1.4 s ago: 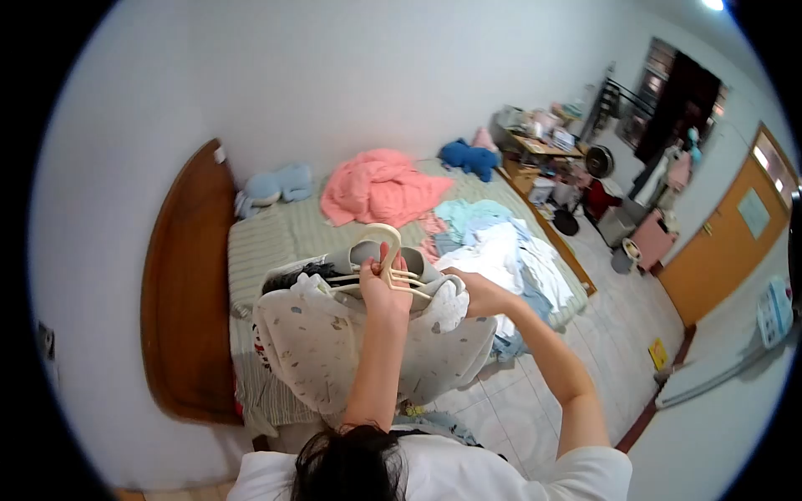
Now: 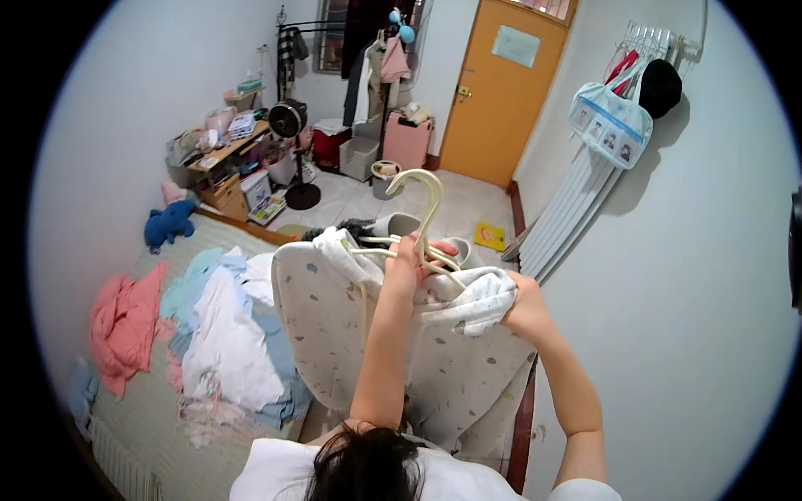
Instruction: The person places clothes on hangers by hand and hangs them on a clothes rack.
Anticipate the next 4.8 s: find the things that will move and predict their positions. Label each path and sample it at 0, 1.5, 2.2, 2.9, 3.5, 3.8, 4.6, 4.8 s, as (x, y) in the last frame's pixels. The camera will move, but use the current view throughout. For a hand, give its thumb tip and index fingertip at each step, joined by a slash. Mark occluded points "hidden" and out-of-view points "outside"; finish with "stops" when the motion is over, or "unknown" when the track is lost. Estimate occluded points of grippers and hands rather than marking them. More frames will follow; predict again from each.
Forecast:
bunch of tops on hangers with patterned white hoodie: (407, 326) (369, 103) (344, 79) (326, 75) (330, 67) (341, 62) (353, 58) (352, 61)
left hand: (408, 224)/(439, 238) (359, 59)/(367, 62) (335, 46)/(340, 48) (325, 45)/(328, 48) (336, 39)/(336, 41) (349, 35)/(350, 37) (364, 31)/(366, 33) (363, 33)/(366, 35)
right hand: (478, 303)/(484, 283) (385, 74)/(381, 70) (351, 56)/(348, 54) (322, 52)/(328, 51) (326, 46)/(333, 43) (337, 42)/(344, 39) (351, 38)/(359, 35) (350, 40)/(360, 36)

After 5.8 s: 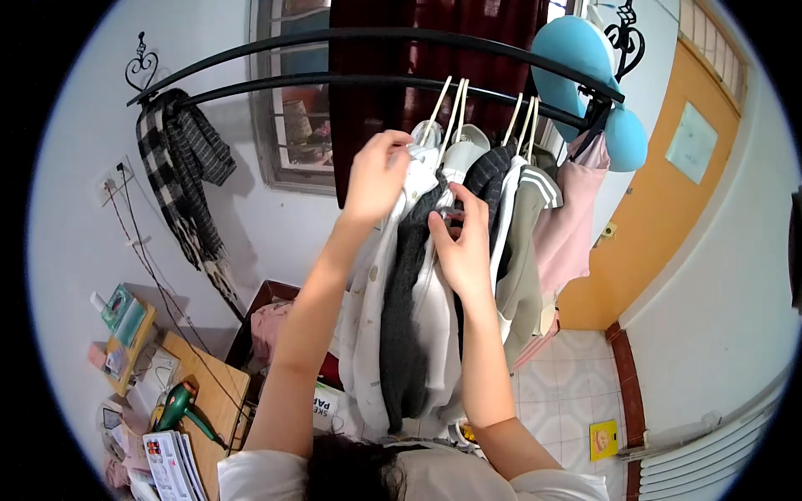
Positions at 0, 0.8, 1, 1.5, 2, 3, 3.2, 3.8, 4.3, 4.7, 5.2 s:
bunch of tops on hangers with patterned white hoodie: (403, 276) (423, 455) stops
left hand: (402, 149)/(407, 141) (646, 349)/(659, 320) (714, 409)/(726, 389) unknown
right hand: (433, 217)/(455, 186) (649, 359)/(674, 328) (714, 420)/(734, 398) unknown

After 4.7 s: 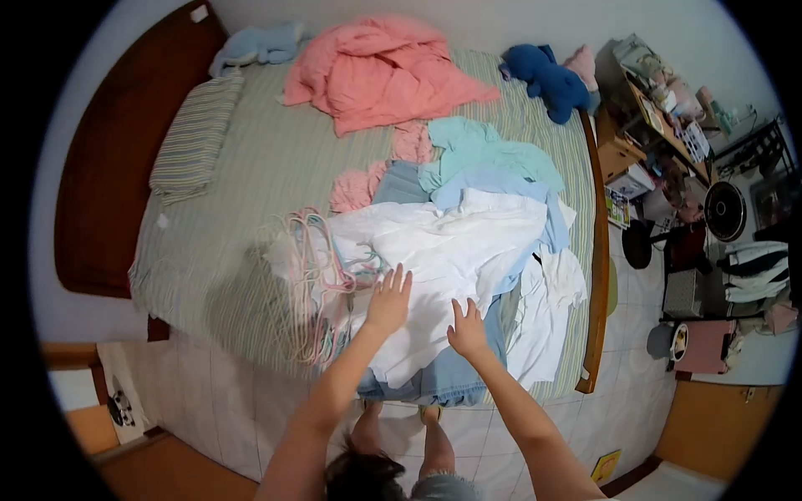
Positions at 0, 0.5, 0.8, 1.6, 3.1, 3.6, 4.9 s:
white skirt: (432, 263) (432, 263) (453, 276) (435, 303) hidden (680, 499) (420, 315)
left hand: (400, 301)/(407, 272) (435, 240)/(439, 229) (454, 240)/(445, 228) (437, 294)/(443, 291) unknown
right hand: (451, 328)/(457, 297) (456, 323)/(475, 308) (452, 324)/(474, 307) (503, 282)/(505, 291) unknown

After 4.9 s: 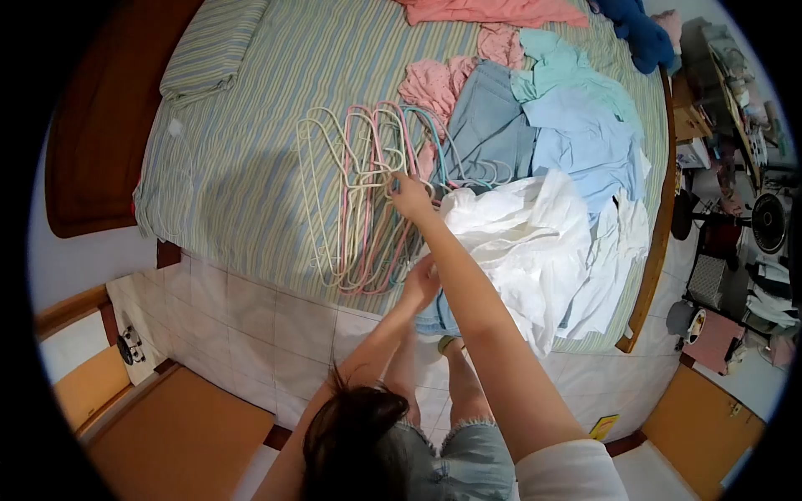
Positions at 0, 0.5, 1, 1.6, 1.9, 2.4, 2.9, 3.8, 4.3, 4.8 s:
white skirt: (520, 244) (510, 243) (531, 259) (634, 396) (670, 489) hidden hidden hidden hidden hidden
cream plastic hanger: (332, 190) (335, 193) (371, 136) hidden hidden hidden hidden hidden hidden hidden
left hand: (444, 262)/(444, 252) (439, 271)/(440, 259) (453, 274)/(451, 262) (720, 274)/(693, 250) unknown
right hand: (393, 192)/(393, 175) (382, 184)/(384, 180) (456, 116)/(446, 93) unknown

